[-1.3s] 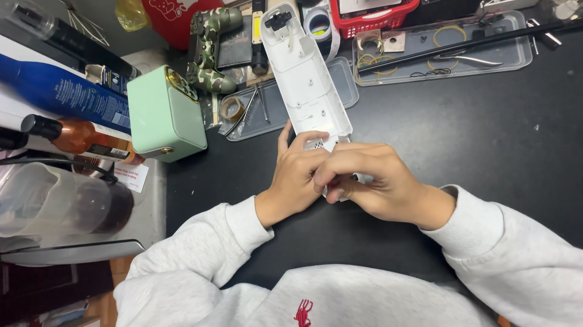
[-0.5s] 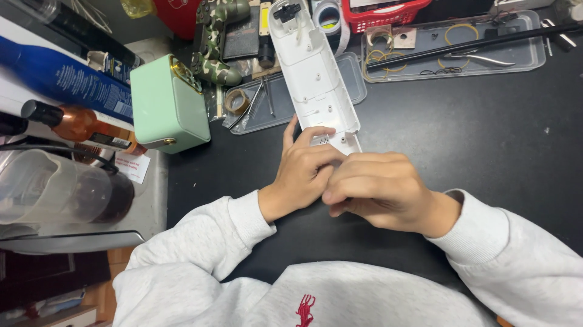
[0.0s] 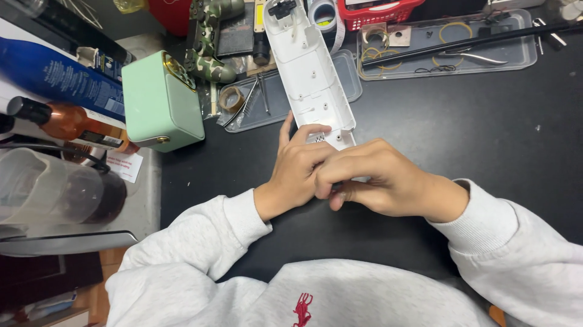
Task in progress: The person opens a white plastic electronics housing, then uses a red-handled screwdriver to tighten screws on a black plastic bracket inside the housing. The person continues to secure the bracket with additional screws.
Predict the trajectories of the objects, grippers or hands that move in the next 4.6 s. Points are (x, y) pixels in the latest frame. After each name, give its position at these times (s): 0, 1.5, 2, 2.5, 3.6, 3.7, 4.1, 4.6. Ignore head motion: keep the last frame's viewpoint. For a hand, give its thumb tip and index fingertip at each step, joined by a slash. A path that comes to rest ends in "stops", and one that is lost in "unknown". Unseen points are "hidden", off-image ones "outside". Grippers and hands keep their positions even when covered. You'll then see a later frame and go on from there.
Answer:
red-handled screwdriver: (336, 187) (349, 180) (350, 172) (346, 174) (352, 175) (353, 173) (350, 176) (349, 178)
left hand: (331, 157)/(340, 164) (336, 158)/(342, 165) (330, 159)/(338, 168) (325, 161)/(343, 164) (338, 155)/(346, 164) (336, 155)/(345, 166) (335, 157)/(346, 161) (346, 160)/(347, 155)
right hand: (329, 200)/(321, 195) (347, 184)/(335, 164) (331, 183)/(340, 154) (332, 184)/(340, 146) (346, 179)/(341, 157) (346, 178)/(342, 156) (336, 184)/(347, 160) (333, 183)/(341, 156)

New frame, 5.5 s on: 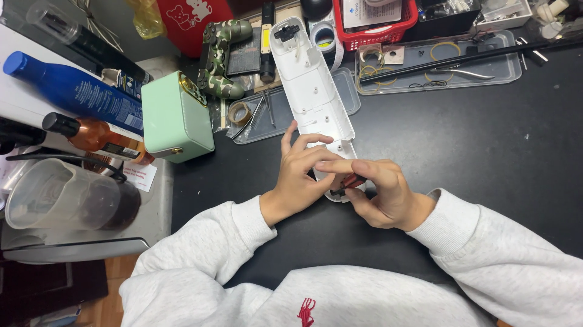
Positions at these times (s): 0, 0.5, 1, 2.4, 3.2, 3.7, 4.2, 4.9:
red-handled screwdriver: (352, 181) (347, 190) (344, 184) (348, 185) (344, 183) (345, 183) (343, 183) (340, 178)
right hand: (343, 187)/(343, 157) (335, 199)/(339, 181) (336, 193)/(345, 169) (336, 189)/(343, 171) (338, 186)/(338, 169) (344, 188)/(340, 169) (333, 189)/(342, 168) (335, 188)/(345, 167)

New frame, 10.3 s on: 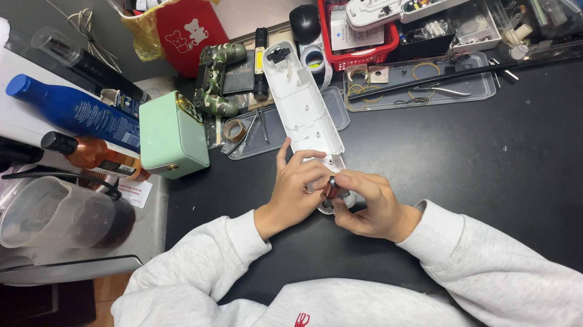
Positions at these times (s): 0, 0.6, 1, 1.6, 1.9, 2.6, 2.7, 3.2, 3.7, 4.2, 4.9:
red-handled screwdriver: (331, 188) (340, 196) (343, 210) (340, 208) (343, 205) stops
right hand: (331, 196)/(332, 175) (341, 199)/(345, 184) (340, 212)/(324, 226) (330, 217)/(327, 203) (332, 215)/(331, 201) (334, 214)/(332, 202) stops

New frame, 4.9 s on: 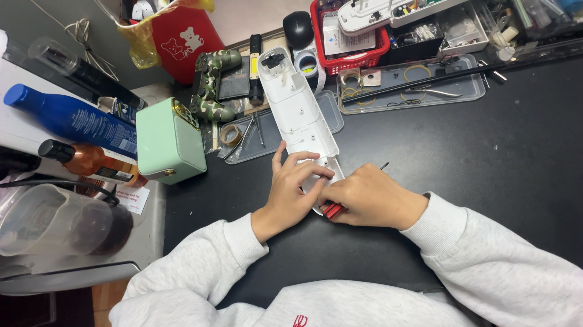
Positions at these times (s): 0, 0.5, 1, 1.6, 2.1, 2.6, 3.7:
red-handled screwdriver: (342, 203) (346, 195) (349, 183) (350, 179) (352, 176) (354, 185) (352, 190)
left hand: (326, 179)/(332, 177) (326, 178)/(330, 172) (318, 174)/(320, 162) (319, 174)/(319, 162) (321, 176)/(324, 164) (324, 172)/(329, 168) (326, 176)/(331, 176)
right hand: (333, 213)/(329, 204) (335, 194)/(328, 189) (334, 176)/(327, 171) (338, 176)/(325, 167) (342, 178)/(328, 170) (346, 198)/(341, 184) (336, 220)/(347, 190)

